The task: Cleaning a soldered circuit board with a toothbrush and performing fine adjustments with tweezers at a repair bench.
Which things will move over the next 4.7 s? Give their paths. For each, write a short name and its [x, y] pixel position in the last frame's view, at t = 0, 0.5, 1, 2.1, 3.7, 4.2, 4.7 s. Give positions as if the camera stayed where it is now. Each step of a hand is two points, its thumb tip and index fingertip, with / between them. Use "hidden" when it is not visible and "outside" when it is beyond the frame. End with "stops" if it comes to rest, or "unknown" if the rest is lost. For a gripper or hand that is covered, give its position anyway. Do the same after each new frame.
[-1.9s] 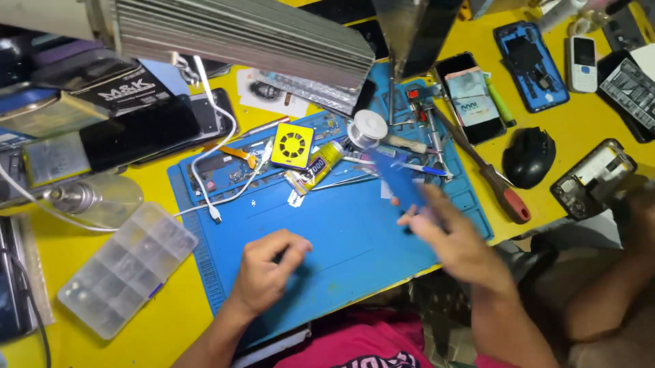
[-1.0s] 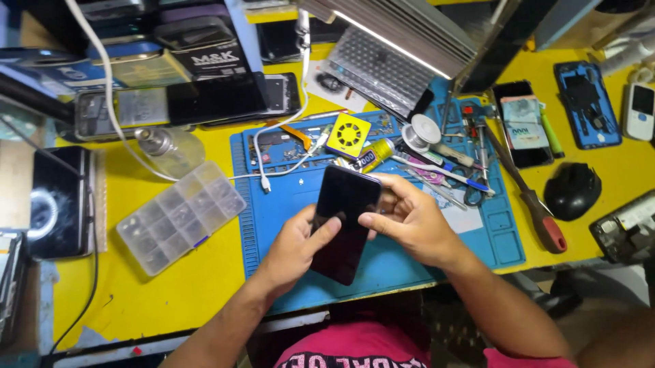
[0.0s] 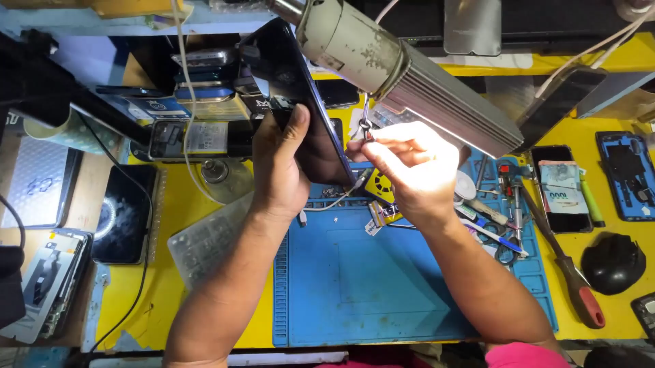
dark blue smartphone: [304, 102] [310, 103] [306, 101] [318, 205] [341, 204] stops
left hand: [304, 93]/[304, 103] [312, 96]/[312, 87] [317, 100]/[306, 90] [339, 214]/[315, 199] [346, 213]/[340, 201] [351, 213]/[337, 206] [345, 216]/[336, 208]
right hand: [364, 145]/[368, 133] [359, 150]/[369, 136] [360, 149]/[366, 139] [353, 245]/[359, 239] unknown

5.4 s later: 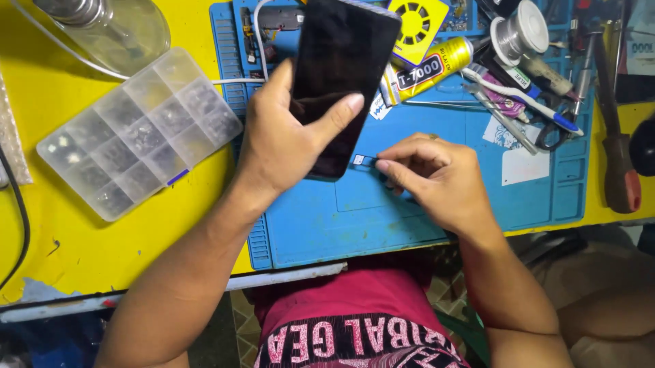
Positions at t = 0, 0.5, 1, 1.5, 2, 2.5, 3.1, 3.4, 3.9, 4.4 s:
dark blue smartphone: [340, 84] [314, 78] [486, 147] [464, 177] [466, 182] [462, 182] [461, 167] [453, 173] [460, 175] [456, 186]
small SIM card tray: [366, 162] hidden hidden hidden hidden hidden [385, 158] [385, 158] hidden hidden
left hand: [354, 99]/[328, 83] [316, 74]/[319, 56] [410, 215]/[428, 174] [473, 160]/[498, 143] [456, 168]/[468, 156] [448, 170]/[469, 155] [406, 208]/[425, 182] [389, 225]/[411, 191] [407, 215]/[442, 168] [438, 185]/[504, 121]
right hand: [379, 166]/[380, 159] [351, 204]/[361, 141] [563, 107]/[554, 97] [501, 140]/[516, 103] [482, 147]/[505, 114] [481, 150]/[496, 118] [510, 130]/[527, 106] [499, 125]/[518, 103] [505, 121]/[522, 95] [493, 142]/[504, 112]

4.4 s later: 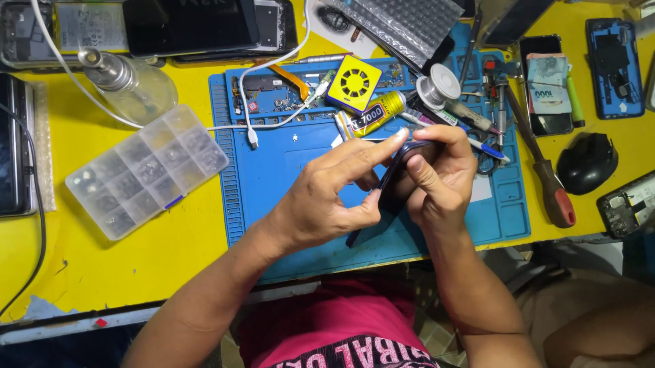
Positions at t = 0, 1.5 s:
dark blue smartphone: [390, 192] [356, 197]
left hand: [378, 193]/[403, 138] [319, 216]/[323, 209]
right hand: [413, 158]/[421, 138] [338, 210]/[345, 178]

